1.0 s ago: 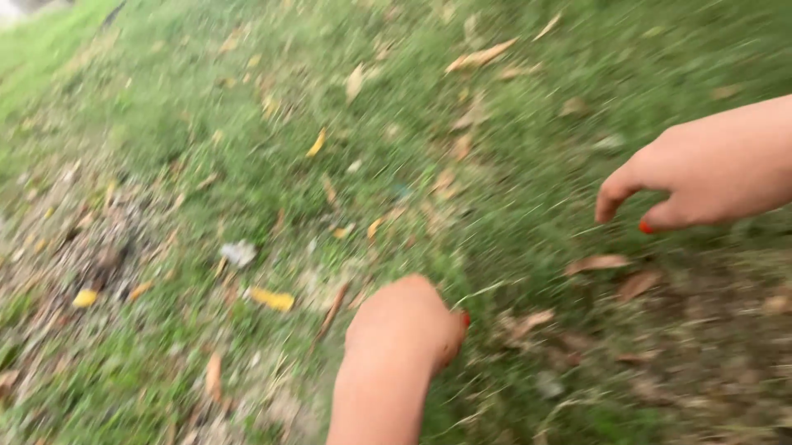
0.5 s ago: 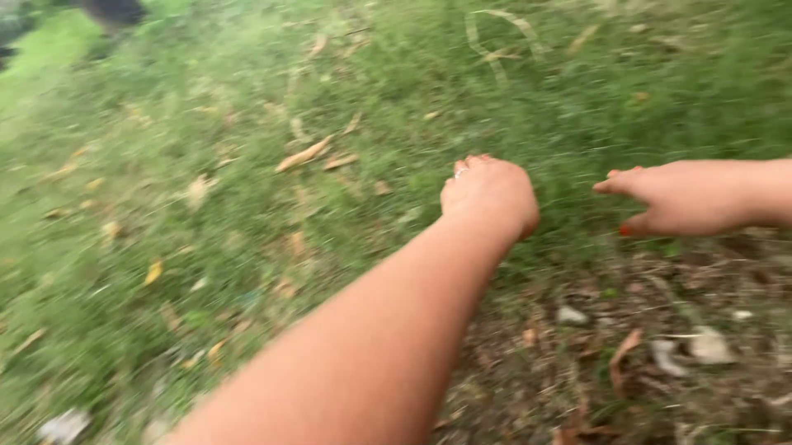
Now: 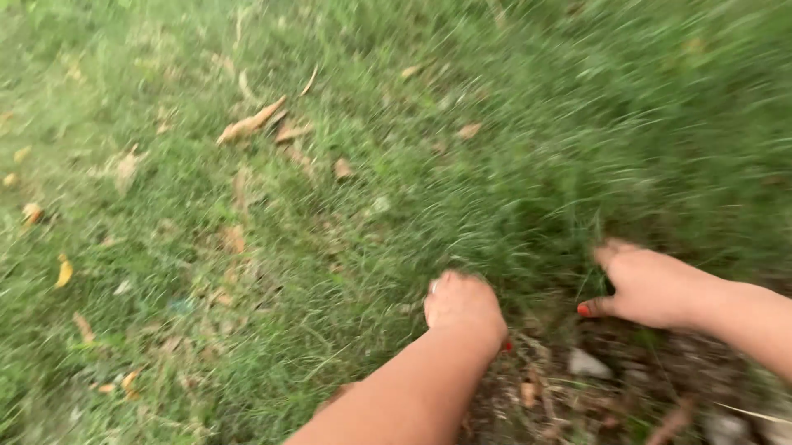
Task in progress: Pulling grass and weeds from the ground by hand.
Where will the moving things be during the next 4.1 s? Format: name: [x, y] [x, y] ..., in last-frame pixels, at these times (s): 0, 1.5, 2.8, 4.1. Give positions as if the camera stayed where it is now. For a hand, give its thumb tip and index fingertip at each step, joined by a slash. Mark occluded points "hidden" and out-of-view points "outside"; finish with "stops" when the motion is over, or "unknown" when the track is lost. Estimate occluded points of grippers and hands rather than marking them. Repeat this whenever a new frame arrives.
clump of green grass: [538, 247] [510, 237] [539, 246] [557, 236]
left hand: [495, 335]/[466, 299] [522, 278]/[501, 239] [484, 244]/[491, 260] [448, 261]/[471, 276]
right hand: [593, 318]/[600, 266] [527, 281]/[520, 245] [547, 213]/[542, 218] [555, 210]/[556, 228]

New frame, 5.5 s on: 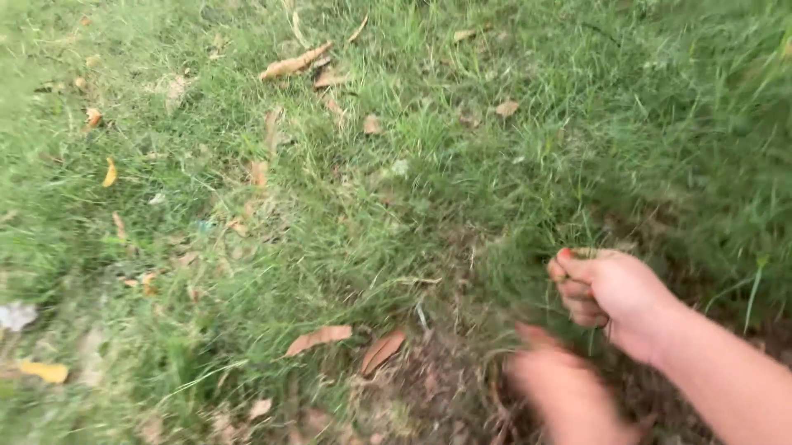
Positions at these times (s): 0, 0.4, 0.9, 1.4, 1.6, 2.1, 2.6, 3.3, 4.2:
clump of green grass: [557, 260] [597, 214] [535, 243] [512, 243] [517, 231] [522, 190] [548, 199] [528, 186] [491, 167]
left hand: [493, 301]/[518, 321] [470, 223]/[487, 252] [530, 288]/[464, 263] [504, 279]/[476, 253] [495, 270]/[481, 241] [482, 205]/[474, 202] [521, 204]/[517, 201] [478, 177]/[483, 206] [470, 173]/[464, 187]
right hand: [561, 253]/[561, 276] [610, 209]/[609, 233] [555, 295]/[589, 234] [537, 273]/[548, 233] [541, 244]/[547, 226] [552, 183]/[545, 185] [564, 185]/[557, 196] [548, 185]/[544, 202] [496, 208]/[510, 178]

